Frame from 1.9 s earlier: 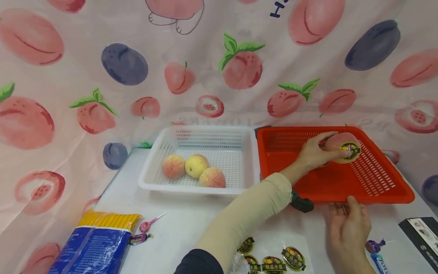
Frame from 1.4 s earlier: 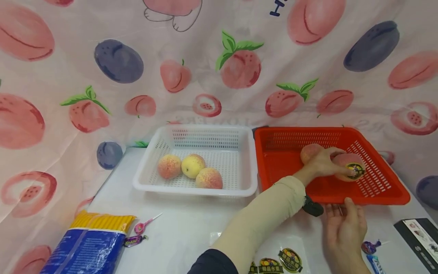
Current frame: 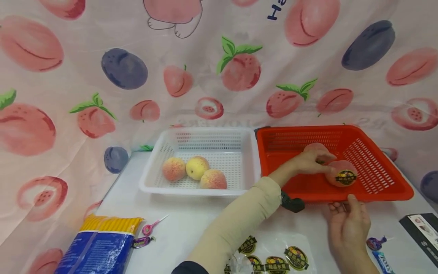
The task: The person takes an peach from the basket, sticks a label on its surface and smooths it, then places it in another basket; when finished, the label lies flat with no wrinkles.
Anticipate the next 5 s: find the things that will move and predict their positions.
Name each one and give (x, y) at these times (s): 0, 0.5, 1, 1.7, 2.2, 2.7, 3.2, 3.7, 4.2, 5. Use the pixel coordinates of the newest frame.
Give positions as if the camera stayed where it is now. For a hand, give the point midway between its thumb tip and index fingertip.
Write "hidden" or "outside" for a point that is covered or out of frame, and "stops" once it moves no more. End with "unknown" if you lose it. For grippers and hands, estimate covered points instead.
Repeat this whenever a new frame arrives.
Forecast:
left hand: (334, 164) (286, 168) (244, 198) (219, 191) (207, 189) stops

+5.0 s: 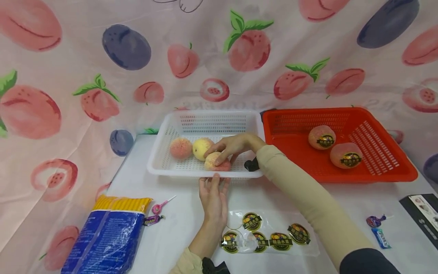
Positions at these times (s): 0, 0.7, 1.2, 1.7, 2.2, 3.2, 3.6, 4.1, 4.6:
pink and yellow peach: (218, 162) (227, 158) (240, 161) (268, 195) (271, 205) (263, 200) stops
black and gold label sticker: (252, 221) (252, 221) (252, 221) (252, 221) (252, 221) (252, 221) (252, 230) (254, 231) (261, 218)
left hand: (216, 171) (216, 171) (216, 171) (217, 172) (217, 171) (244, 220) (246, 224) (246, 223) (247, 217)
right hand: (212, 161) (222, 154) (238, 157) (265, 192) (264, 204) (256, 228) (250, 229) (252, 232) (259, 222)

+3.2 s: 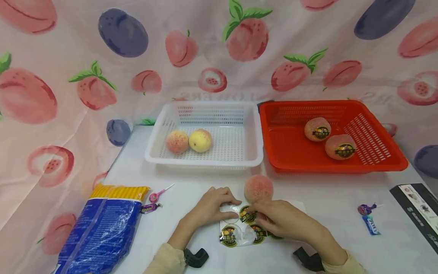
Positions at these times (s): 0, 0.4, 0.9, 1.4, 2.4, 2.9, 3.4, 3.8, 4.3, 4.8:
pink and yellow peach: (259, 190) (259, 190) (259, 190) (259, 190) (260, 190) (257, 194) (258, 196) stops
black and gold label sticker: (248, 215) (248, 218) (250, 219) (257, 207) (261, 191) (254, 194) (257, 198) stops
left hand: (240, 210) (242, 213) (242, 212) (243, 206) (252, 196) (255, 186) stops
right hand: (252, 217) (246, 218) (248, 221) (255, 210) (266, 185) (261, 186) stops

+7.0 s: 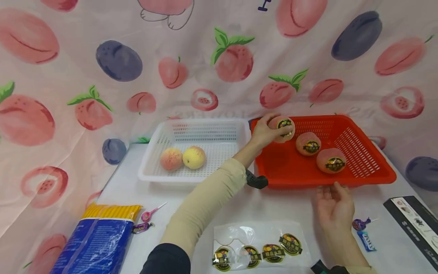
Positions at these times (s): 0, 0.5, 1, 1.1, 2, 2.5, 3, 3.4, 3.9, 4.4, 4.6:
pink and yellow peach: (281, 129) (284, 133) (285, 143) stops
black and gold label sticker: (286, 127) (289, 130) (290, 141) (289, 140) stops
left hand: (286, 120) (288, 125) (288, 134) (287, 135) (280, 161) (237, 187) (201, 178) stops

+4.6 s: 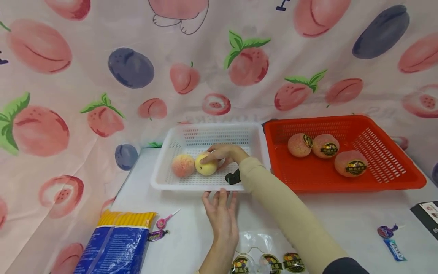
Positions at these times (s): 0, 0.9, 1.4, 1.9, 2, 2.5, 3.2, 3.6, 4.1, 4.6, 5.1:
pink and yellow peach: (207, 164) (221, 153) (254, 180) (266, 212) (265, 212) (268, 215) stops
black and gold label sticker: (313, 252) (313, 252) (313, 252) (313, 252) (313, 252) (313, 252) (311, 253) (314, 251) (314, 238) (279, 222) (273, 220)
left hand: (219, 186) (219, 186) (219, 186) (222, 186) (224, 188) (257, 235) (258, 238) (258, 238) (257, 234) (270, 214) (273, 211)
right hand: (205, 158) (220, 149) (255, 176) (264, 217) (263, 217) (265, 219) (300, 253) (308, 254) (308, 238) (283, 224) (275, 209)

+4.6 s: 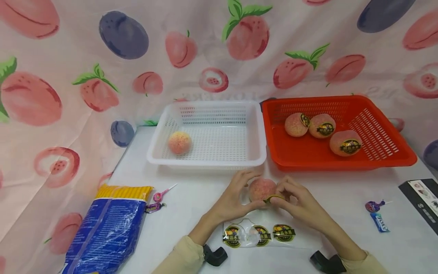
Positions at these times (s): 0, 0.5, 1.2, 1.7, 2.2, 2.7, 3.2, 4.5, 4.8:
pink and yellow peach: (262, 192) (264, 193) (265, 195) (263, 195) (262, 195) (260, 196) (261, 196) (290, 147) (300, 131)
black and gold label sticker: (272, 199) (266, 196) (265, 200) (265, 200) (264, 201) (264, 204) (266, 203) (297, 151) (310, 134)
left hand: (264, 191) (268, 188) (267, 191) (265, 188) (269, 190) (265, 189) (266, 189) (293, 139) (305, 123)
right hand: (276, 200) (269, 186) (270, 189) (267, 193) (264, 194) (260, 195) (260, 194) unknown

